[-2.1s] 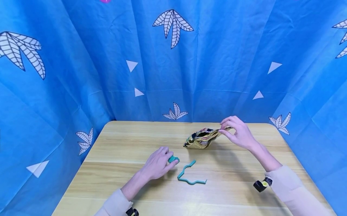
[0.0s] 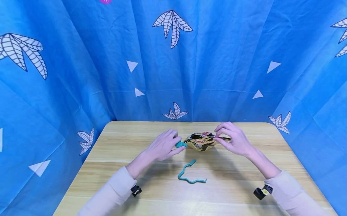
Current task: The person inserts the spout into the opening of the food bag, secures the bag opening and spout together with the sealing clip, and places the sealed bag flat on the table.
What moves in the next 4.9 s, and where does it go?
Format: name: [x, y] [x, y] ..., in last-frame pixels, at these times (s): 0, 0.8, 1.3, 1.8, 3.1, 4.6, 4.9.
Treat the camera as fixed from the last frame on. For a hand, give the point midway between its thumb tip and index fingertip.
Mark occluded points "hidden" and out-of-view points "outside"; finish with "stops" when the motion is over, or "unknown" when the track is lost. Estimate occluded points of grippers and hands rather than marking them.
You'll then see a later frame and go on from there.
teal plastic spout with cap: [181, 145] [187, 141] [189, 138] [190, 137] [194, 136] [194, 139] [195, 139]
left hand: [179, 148] [185, 143] [186, 139] [189, 138] [191, 138] [193, 141] [194, 141]

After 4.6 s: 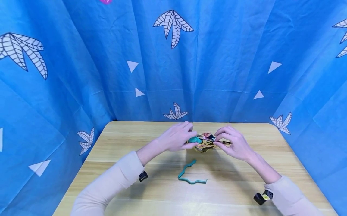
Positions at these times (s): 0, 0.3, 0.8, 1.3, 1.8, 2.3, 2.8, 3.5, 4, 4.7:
left hand: [193, 142] [194, 142] [194, 140] [193, 140] [192, 142] [193, 142] [193, 141] [185, 144] [181, 151] [181, 166]

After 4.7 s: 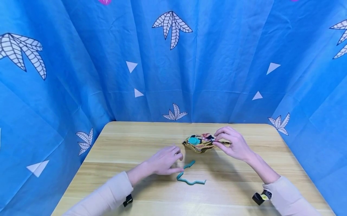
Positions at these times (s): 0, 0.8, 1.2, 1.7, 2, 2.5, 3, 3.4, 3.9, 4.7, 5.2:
teal hinged sealing clip: [187, 175] [187, 175] [187, 175] [188, 175] [187, 174] [187, 174] [187, 176] [186, 176] [184, 174] [179, 164] [178, 158]
left hand: [180, 167] [181, 178] [182, 180] [182, 183] [181, 182] [180, 182] [179, 182] [178, 182] [175, 180] [170, 172] [170, 166]

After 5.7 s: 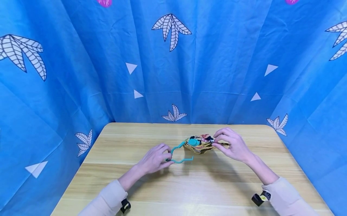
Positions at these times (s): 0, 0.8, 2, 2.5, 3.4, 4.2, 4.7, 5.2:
teal hinged sealing clip: [178, 155] [183, 150] [190, 145] [191, 143] [195, 141] stops
left hand: [169, 163] [174, 158] [181, 152] [182, 150] [186, 147] stops

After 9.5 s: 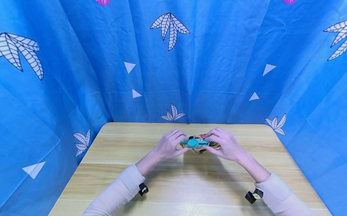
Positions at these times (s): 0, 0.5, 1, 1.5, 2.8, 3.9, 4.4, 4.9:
right hand: [201, 145] [201, 145] [201, 145] [201, 146] [202, 149] [202, 148] [203, 147] [209, 146]

